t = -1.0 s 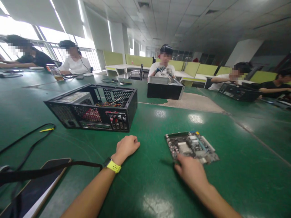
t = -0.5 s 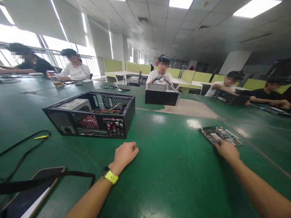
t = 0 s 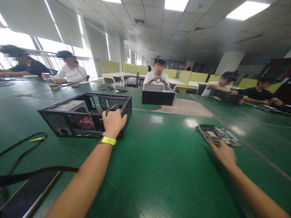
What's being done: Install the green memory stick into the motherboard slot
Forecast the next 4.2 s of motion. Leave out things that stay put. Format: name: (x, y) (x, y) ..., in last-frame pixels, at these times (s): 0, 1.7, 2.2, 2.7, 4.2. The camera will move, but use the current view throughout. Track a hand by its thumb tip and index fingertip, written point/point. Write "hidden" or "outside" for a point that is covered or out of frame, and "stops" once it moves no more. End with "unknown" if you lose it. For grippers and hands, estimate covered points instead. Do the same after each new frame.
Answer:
black open computer case: (89, 115) (179, 162) hidden hidden (99, 112)
loose motherboard: (219, 136) (216, 133) (216, 133) (216, 133) (166, 176)
green memory stick: hidden (181, 145) hidden hidden (172, 151)
green memory stick: (207, 127) hidden hidden (132, 129) (157, 152)
right hand: (210, 141)/(214, 143) (185, 146)/(186, 144) unknown

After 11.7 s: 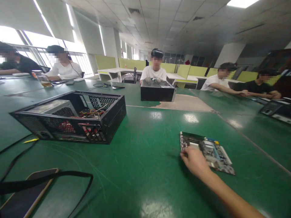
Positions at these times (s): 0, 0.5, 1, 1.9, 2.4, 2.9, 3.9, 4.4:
loose motherboard: (206, 152) (169, 172) (170, 170) (169, 170) (169, 169) (169, 170) (211, 129) (216, 130)
green memory stick: (193, 136) (159, 150) (161, 148) (159, 149) (160, 146) (160, 147) (200, 122) (205, 122)
right hand: (183, 155)/(183, 157) (177, 148)/(174, 143) (176, 146)/(178, 147) (174, 148)/(171, 146) (177, 147)/(172, 143) (175, 148)/(171, 143) (203, 138)/(204, 140) (206, 133)/(210, 134)

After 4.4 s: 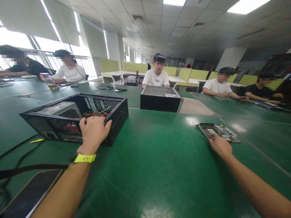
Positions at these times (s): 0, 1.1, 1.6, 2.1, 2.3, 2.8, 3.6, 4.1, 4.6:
black open computer case: (78, 118) (173, 163) stops
left hand: (110, 121)/(105, 122) (161, 149)/(161, 145) unknown

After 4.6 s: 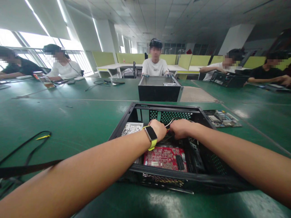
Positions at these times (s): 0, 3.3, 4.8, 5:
loose motherboard: (222, 119) (175, 153) (174, 156) (174, 156)
green memory stick: hidden (186, 133) (179, 134) (179, 135)
left hand: (162, 132)/(160, 134) (181, 173)/(179, 174) (154, 138)/(156, 138) (155, 140)/(156, 138)
right hand: (177, 138)/(175, 135) (178, 136)/(178, 142) (176, 136)/(174, 135) (176, 136)/(175, 134)

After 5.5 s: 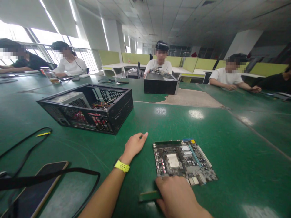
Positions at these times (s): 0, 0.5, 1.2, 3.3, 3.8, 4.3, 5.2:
black open computer case: (89, 108) (89, 108) (85, 108) (173, 160) stops
loose motherboard: (183, 162) (206, 131) hidden (229, 126) stops
green memory stick: (151, 196) hidden hidden (163, 143) (164, 143) hidden hidden
green memory stick: (167, 144) (192, 120) hidden (215, 116) stops
left hand: (147, 133)/(145, 140) (148, 136)/(144, 144) (123, 114)/(114, 105) (150, 148)/(157, 143) (155, 147)/(158, 141) (155, 150)/(158, 144) (157, 147)/(160, 145)
right hand: (160, 197)/(161, 191) (192, 139)/(193, 140) unknown

